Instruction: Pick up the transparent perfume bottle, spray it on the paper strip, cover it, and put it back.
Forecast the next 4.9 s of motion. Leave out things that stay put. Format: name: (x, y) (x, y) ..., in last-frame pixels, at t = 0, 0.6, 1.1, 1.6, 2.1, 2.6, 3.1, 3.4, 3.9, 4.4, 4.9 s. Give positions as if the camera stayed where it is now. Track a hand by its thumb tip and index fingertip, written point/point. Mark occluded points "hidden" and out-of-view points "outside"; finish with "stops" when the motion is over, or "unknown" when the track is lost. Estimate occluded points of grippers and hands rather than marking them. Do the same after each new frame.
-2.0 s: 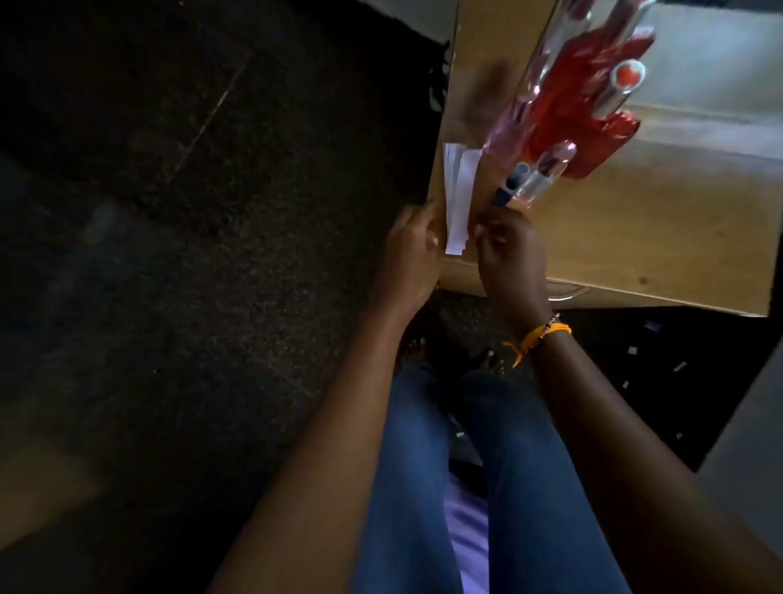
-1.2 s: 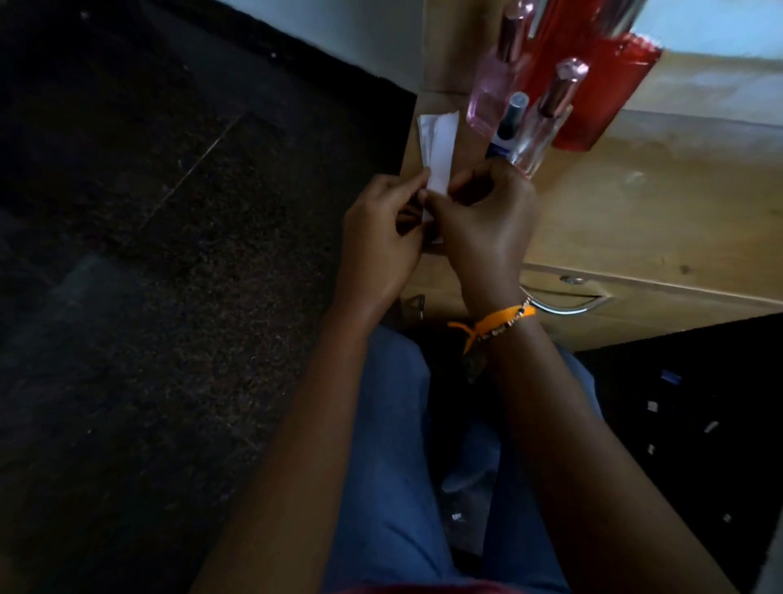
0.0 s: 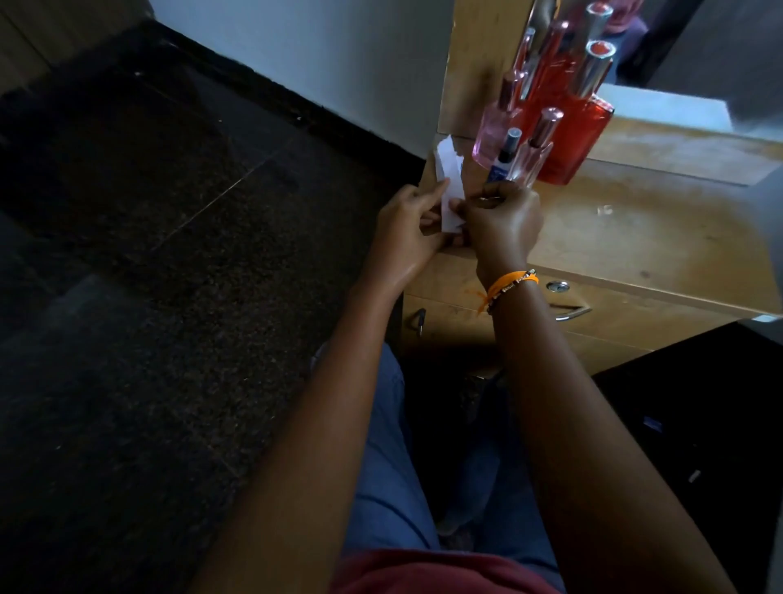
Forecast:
transparent perfume bottle: (529, 163) (529, 163) (529, 163) (529, 163) (543, 193) (546, 215) (546, 225) (572, 227) (614, 244) (633, 249) (647, 252)
rose-gold bottle cap: (546, 126) (546, 126) (546, 126) (546, 126) (560, 148) (576, 162) (613, 225) hidden hidden hidden hidden
white paper strip: (451, 181) (505, 176) (590, 212) (601, 200) (601, 200) (601, 200) (601, 200) (598, 193) (594, 186) (622, 222) (648, 243)
left hand: (448, 228)/(443, 175) (463, 228)/(449, 184) (508, 221)/(515, 189) (506, 217)/(517, 184) (563, 189)/(547, 151) (558, 206)/(559, 172) (552, 215)/(550, 191) (578, 209)/(588, 185) (547, 214)/(557, 162) (564, 205)/(575, 190) (585, 217)/(583, 167)
right hand: (449, 198)/(465, 193) (496, 199)/(497, 202) (562, 225)/(561, 232) (532, 177)/(547, 150) (545, 211)/(557, 192) (573, 175)/(582, 147) (618, 226)/(627, 209) (570, 251)/(592, 195) (594, 258)/(623, 216) (642, 237)/(629, 201) (658, 222)/(646, 181)

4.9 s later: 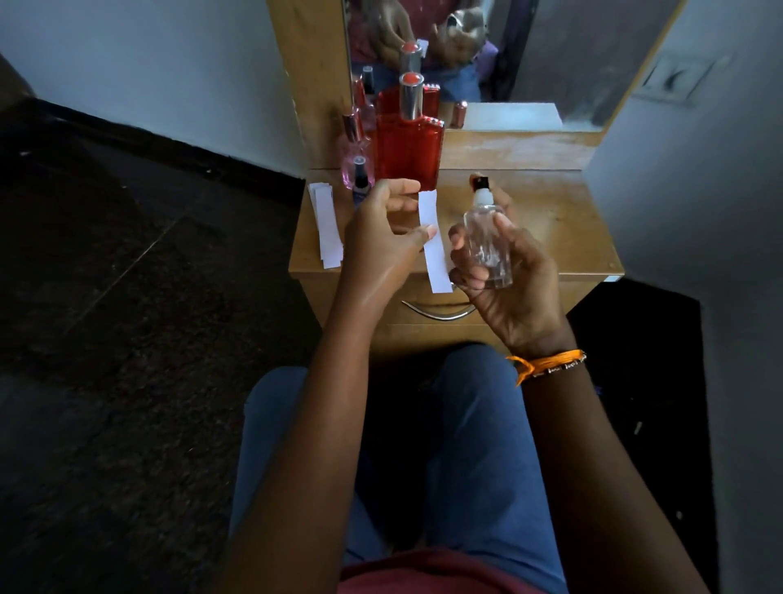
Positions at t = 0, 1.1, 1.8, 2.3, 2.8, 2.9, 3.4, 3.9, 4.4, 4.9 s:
transparent perfume bottle: (488, 244) (476, 226) (536, 216) (509, 212) (514, 212) (519, 211) (467, 256) (459, 257) (466, 271) (474, 235)
rose-gold bottle cap: hidden hidden (477, 223) (479, 220) (481, 219) (477, 218) (418, 192) (449, 221) (479, 226) (498, 196)
white paper strip: (433, 242) (444, 240) (452, 255) (451, 236) (460, 234) (448, 236) stops
left hand: (431, 224)/(419, 181) (448, 230)/(420, 190) (450, 248)/(427, 215) (450, 223)/(430, 188) (446, 208)/(451, 180) (459, 225)/(464, 189) (434, 198)/(425, 183) (446, 218)/(455, 223) (476, 267)/(470, 233) (461, 257)/(442, 213)
right hand: (484, 217)/(468, 184) (441, 232)/(448, 183) (491, 223)/(511, 201) (471, 222)/(493, 206) (471, 222)/(496, 208) (469, 223)/(496, 203) (427, 273)/(452, 231) (425, 267)/(453, 199) (487, 225)/(488, 209) (467, 239)/(477, 212)

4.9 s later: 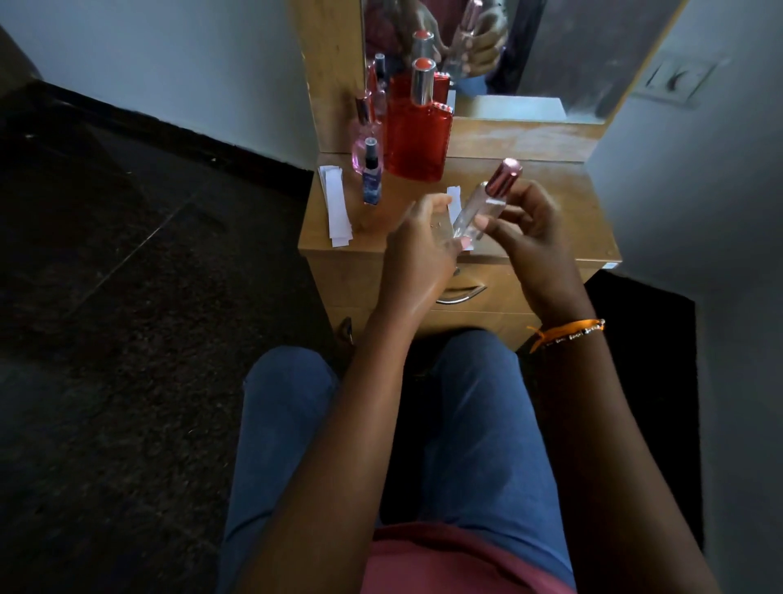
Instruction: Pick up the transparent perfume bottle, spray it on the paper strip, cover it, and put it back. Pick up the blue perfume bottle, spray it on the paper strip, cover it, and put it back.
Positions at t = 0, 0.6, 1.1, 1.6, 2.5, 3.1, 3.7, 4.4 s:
transparent perfume bottle: (478, 217) (462, 177) stops
rose-gold bottle cap: (503, 178) (475, 141) (468, 136) stops
white paper strip: hidden hidden hidden hidden (331, 205) (336, 180) (410, 216) hidden
left hand: (466, 238)/(449, 195) (443, 250)/(462, 221) (442, 250)/(456, 219) (328, 240)/(332, 215) (326, 242)/(331, 214) (328, 247)/(328, 215) (355, 236)/(339, 203) (361, 219)/(359, 172)
right hand: (472, 220)/(482, 195) (460, 182)/(467, 158) (455, 180)/(470, 151) (360, 219)/(359, 214) (331, 224)/(343, 223) (345, 211)/(350, 213) (411, 219)/(424, 216) (366, 206)/(371, 195)

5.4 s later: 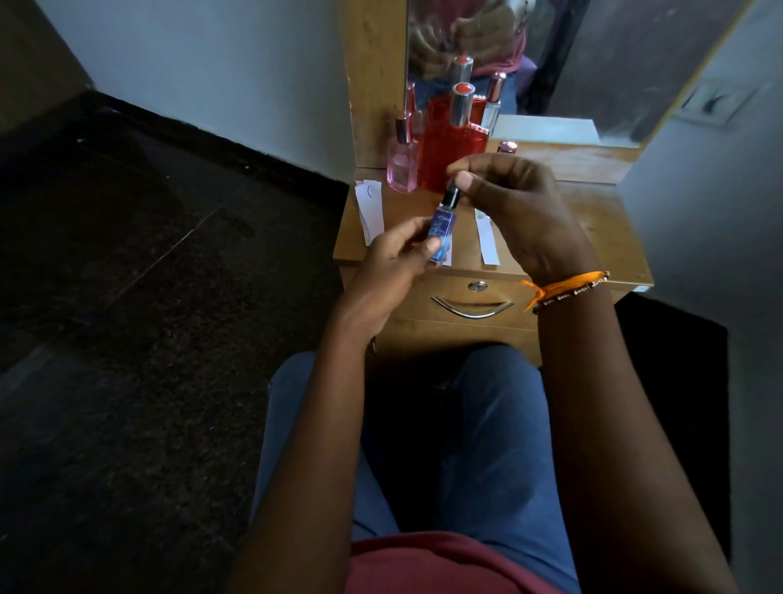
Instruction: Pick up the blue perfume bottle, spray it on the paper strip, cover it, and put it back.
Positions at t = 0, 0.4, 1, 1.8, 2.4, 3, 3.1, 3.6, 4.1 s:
small blue perfume bottle: (440, 233) (419, 237) (386, 245) (483, 241) (503, 237) (505, 253) (506, 255) (499, 265) (506, 261)
white paper strip: (448, 250) (448, 250) (448, 250) (448, 250) (465, 216) (479, 259) (476, 271) (472, 281) (467, 275)
left hand: (435, 236)/(451, 218) (426, 204)/(451, 202) (388, 214)/(402, 199) (441, 207)/(428, 196) (460, 201)/(451, 189) (471, 238)/(468, 222) (471, 251)/(465, 231) (471, 262)/(465, 243) (463, 256)/(452, 240)
right hand: (457, 181)/(452, 172) (425, 194)/(428, 207) (433, 223)/(419, 208) (473, 259)/(481, 214) (496, 247)/(499, 207) (487, 254)/(493, 205) (487, 259)/(488, 211) (492, 271)/(479, 229) (483, 253)/(496, 231)

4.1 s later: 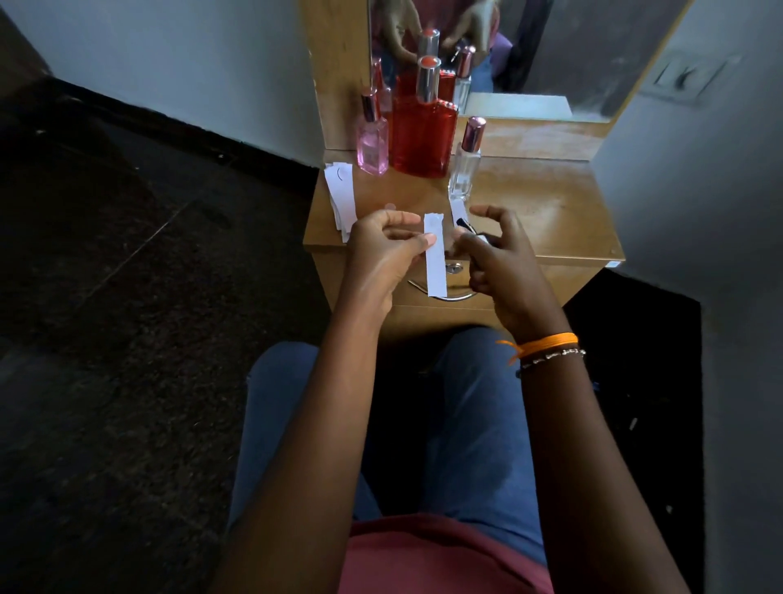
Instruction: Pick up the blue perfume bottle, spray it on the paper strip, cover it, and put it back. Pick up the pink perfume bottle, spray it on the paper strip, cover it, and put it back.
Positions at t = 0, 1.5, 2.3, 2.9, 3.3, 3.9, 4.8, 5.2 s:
small blue perfume bottle: (478, 240) (510, 204) (497, 231) (531, 202) (547, 182) (494, 171) (488, 176) (488, 176)
small clear plastic cap: hidden hidden (486, 200) (535, 162) (565, 131) (509, 137) (502, 140) (502, 140)
white paper strip: (436, 255) (490, 214) stops
left hand: (434, 237)/(422, 221) (417, 200)/(418, 195) (488, 192)/(492, 186) (480, 199)/(495, 193) (488, 237)/(499, 219) (494, 246)/(491, 218) (326, 213)/(323, 189) (331, 217)/(330, 193)
right hand: (454, 233)/(467, 211) (490, 211)/(515, 181) (474, 223)/(494, 179) (539, 176)/(529, 157) (541, 165)/(550, 143) (494, 170)/(495, 144) (368, 197)/(369, 185) (340, 192)/(356, 186)

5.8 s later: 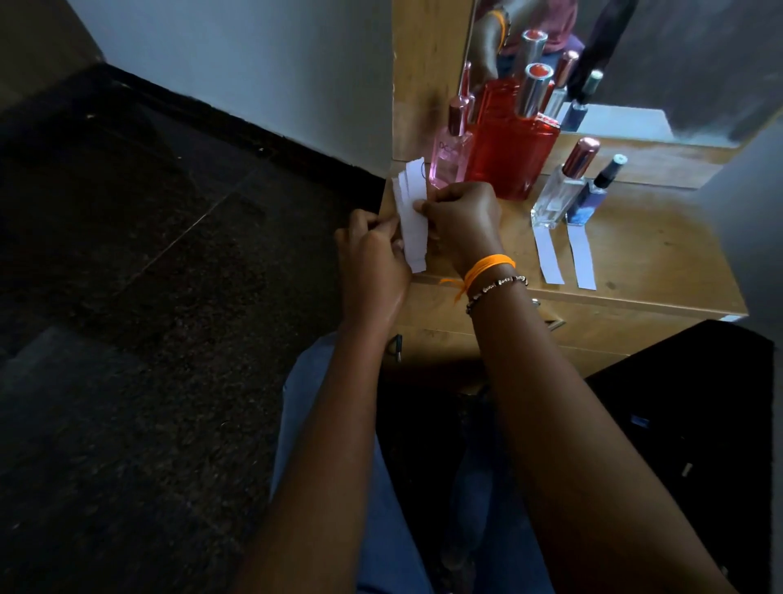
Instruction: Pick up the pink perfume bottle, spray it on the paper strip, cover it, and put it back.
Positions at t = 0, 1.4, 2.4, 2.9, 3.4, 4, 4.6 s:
white paper strip with pen mark: (416, 211) (423, 213) (437, 198) (450, 233) (449, 231) (457, 234) (433, 216)
stack of white paper strips: (407, 222) (407, 222) (407, 222) (407, 222) (414, 210) (413, 226) (412, 240)
left hand: (399, 239)/(396, 208) (397, 244)/(400, 200) (438, 213)/(456, 209) (438, 224)/(444, 217) (417, 222)/(419, 217) (414, 212)/(404, 199) (427, 200)/(423, 202)
right hand: (411, 205)/(421, 208) (416, 216)/(429, 203) (440, 224)/(450, 199) (437, 234)/(455, 219) (445, 230)/(453, 220) (451, 232)/(461, 219) (460, 220)/(471, 213)

